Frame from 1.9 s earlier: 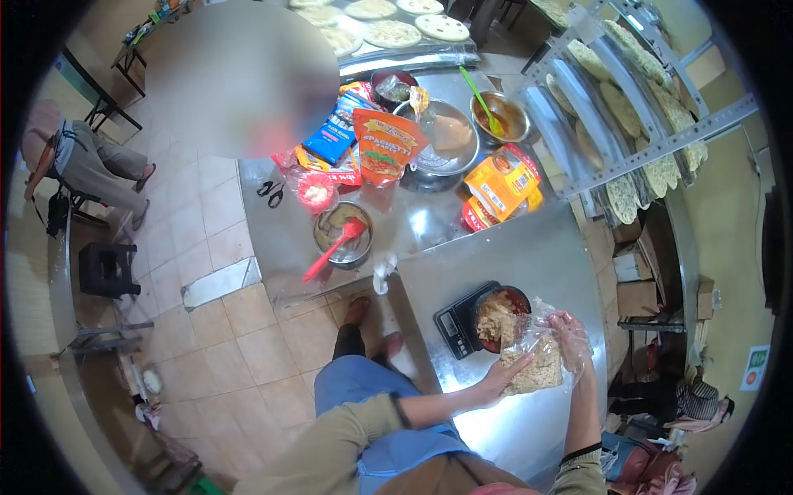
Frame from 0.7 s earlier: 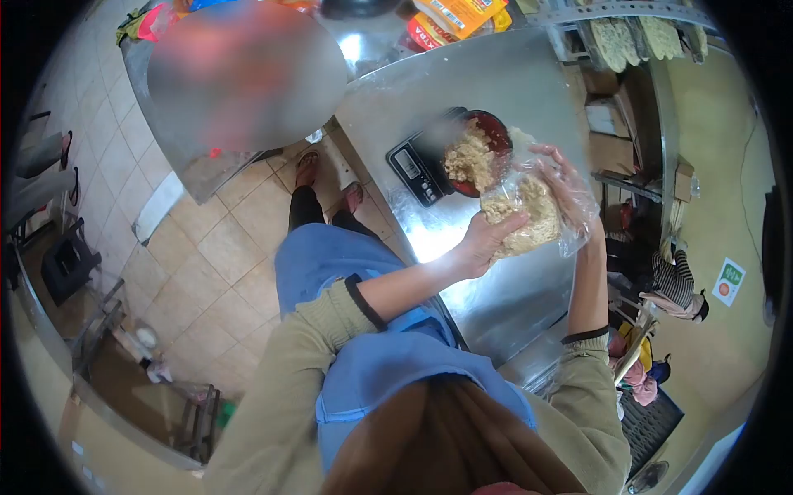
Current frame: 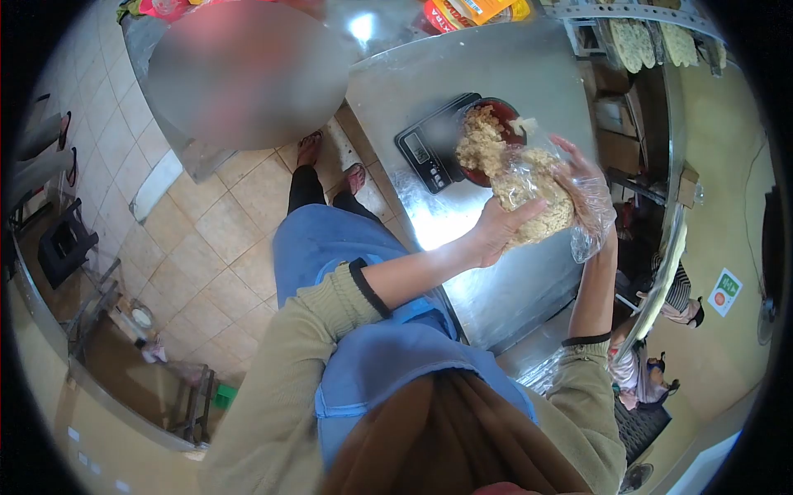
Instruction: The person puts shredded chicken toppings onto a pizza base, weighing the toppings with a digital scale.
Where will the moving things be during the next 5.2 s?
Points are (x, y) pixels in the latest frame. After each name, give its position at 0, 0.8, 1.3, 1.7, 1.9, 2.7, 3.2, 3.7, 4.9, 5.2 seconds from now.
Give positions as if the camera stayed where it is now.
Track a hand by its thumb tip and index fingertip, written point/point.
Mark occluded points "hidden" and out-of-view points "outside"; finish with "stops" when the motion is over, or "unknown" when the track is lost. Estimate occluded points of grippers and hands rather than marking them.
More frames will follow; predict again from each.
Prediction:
clear plastic chicken bag: (530, 191) (535, 194) (543, 195) (533, 189) (527, 182) (530, 186) (533, 184) (534, 178) (533, 171) (543, 171)
left hand: (543, 202)/(541, 191) (548, 200)/(547, 193) (558, 205)/(554, 192) (547, 192)/(545, 183) (535, 180)/(537, 175) (539, 174)/(534, 168) (527, 162)/(535, 171) (520, 156)/(532, 173) (508, 167)/(534, 194) (521, 184)/(543, 200)
right hand: (553, 167)/(551, 139) (559, 165)/(554, 140) (568, 168)/(564, 140) (561, 174)/(553, 140) (554, 173)/(547, 137) (563, 166)/(553, 136) (577, 184)/(566, 143) (578, 174)/(572, 147) (559, 193)/(551, 167) (578, 192)/(568, 172)

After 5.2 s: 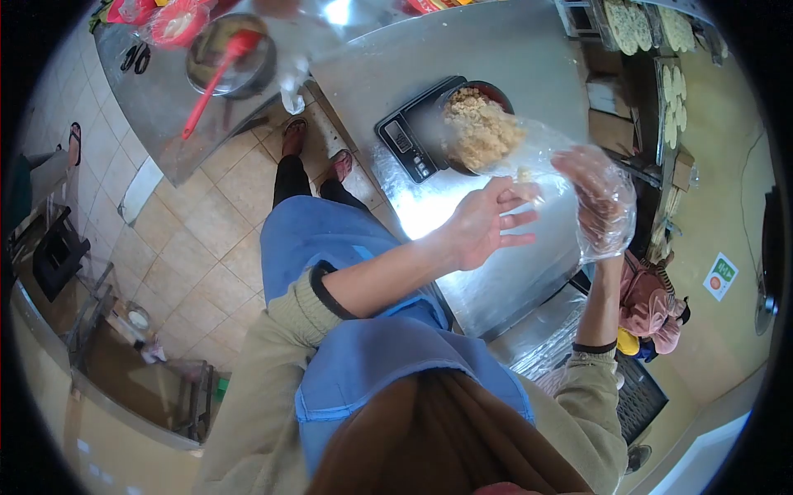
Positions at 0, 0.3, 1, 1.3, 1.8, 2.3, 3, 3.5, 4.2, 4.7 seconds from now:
clear plastic chicken bag: (533, 161) (544, 168) (554, 178) (551, 196) (569, 204) (553, 191) (556, 225) (473, 245) (89, 249) (72, 226)
left hand: (509, 176)/(533, 192) (515, 178)/(540, 202) (514, 152)/(530, 162) (521, 150)/(526, 149) (502, 143)/(530, 150) (502, 137)/(543, 153) (548, 240)/(549, 213) (449, 252)/(446, 235) (118, 240)/(120, 224) (90, 225)/(93, 215)
right hand: (572, 184)/(561, 163) (591, 188)/(583, 164) (616, 215)/(613, 194) (597, 239)/(598, 221) (610, 235)/(612, 211) (608, 229)/(601, 206) (566, 241)/(569, 231) (518, 233)/(518, 211) (472, 183)/(482, 175) (467, 162)/(470, 152)

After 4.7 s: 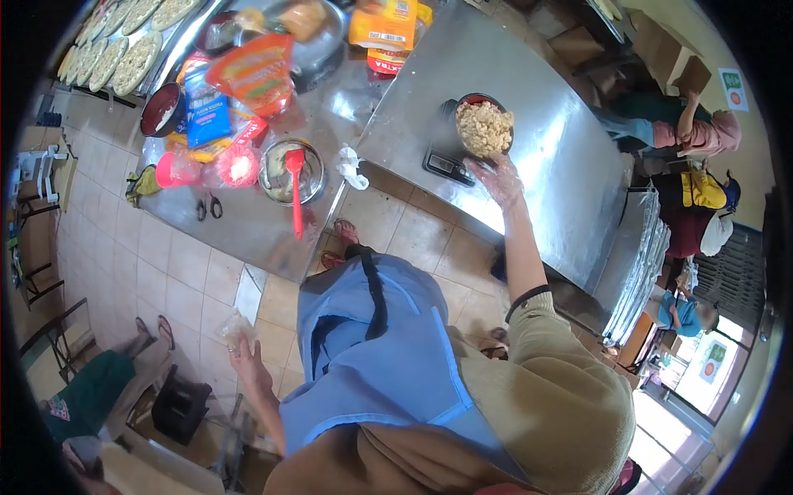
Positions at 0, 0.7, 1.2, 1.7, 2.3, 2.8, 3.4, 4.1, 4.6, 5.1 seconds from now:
clear plastic chicken bag: (235, 328) (215, 328) (178, 341) (131, 315) (163, 167) (158, 168) (151, 168) (151, 168) hidden hidden
red and black bowl of shredded chicken: (483, 127) (485, 128) (434, 186) (218, 316) (156, 241) (102, 197) (53, 208) (47, 168) (59, 117) hidden
left hand: (239, 335)/(236, 329) (218, 333)/(215, 325) (180, 342)/(181, 336) (136, 316)/(137, 308) (165, 174)/(160, 166) (85, 197)/(107, 185) (43, 208)/(53, 196) (39, 172)/(49, 163) (48, 121)/(60, 113) unknown
right hand: (490, 151)/(488, 144) (490, 153)/(492, 139) (449, 230)/(451, 203) (236, 338)/(242, 305) (168, 258)/(182, 232) (113, 211)/(120, 177) (37, 217)/(34, 198) unknown

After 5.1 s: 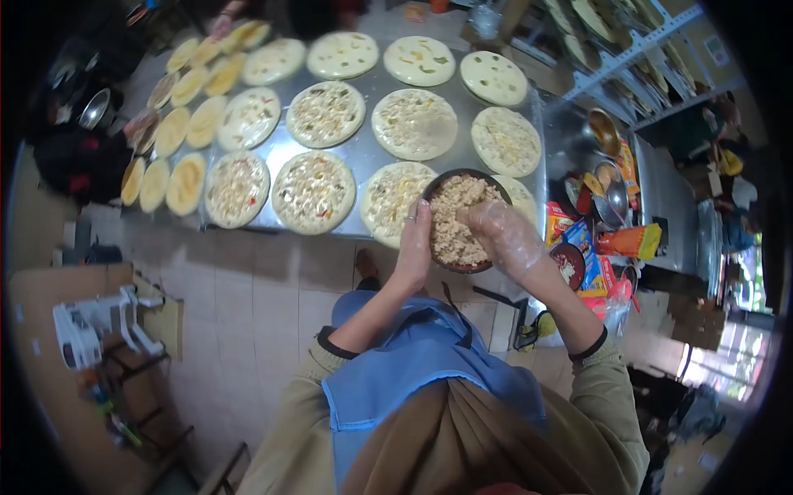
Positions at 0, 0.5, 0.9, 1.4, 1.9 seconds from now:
red and black bowl of shredded chicken: (465, 220) (471, 164) (496, 135) (521, 105) (525, 93)
left hand: (421, 206)/(433, 198) (431, 136)/(440, 141) (465, 111)/(465, 116) (494, 86)/(496, 94) (501, 76)/(500, 82)
right hand: (478, 234)/(466, 216) (503, 153)/(488, 138) (507, 121)/(499, 107) (544, 86)/(536, 80) (534, 91)/(525, 77)

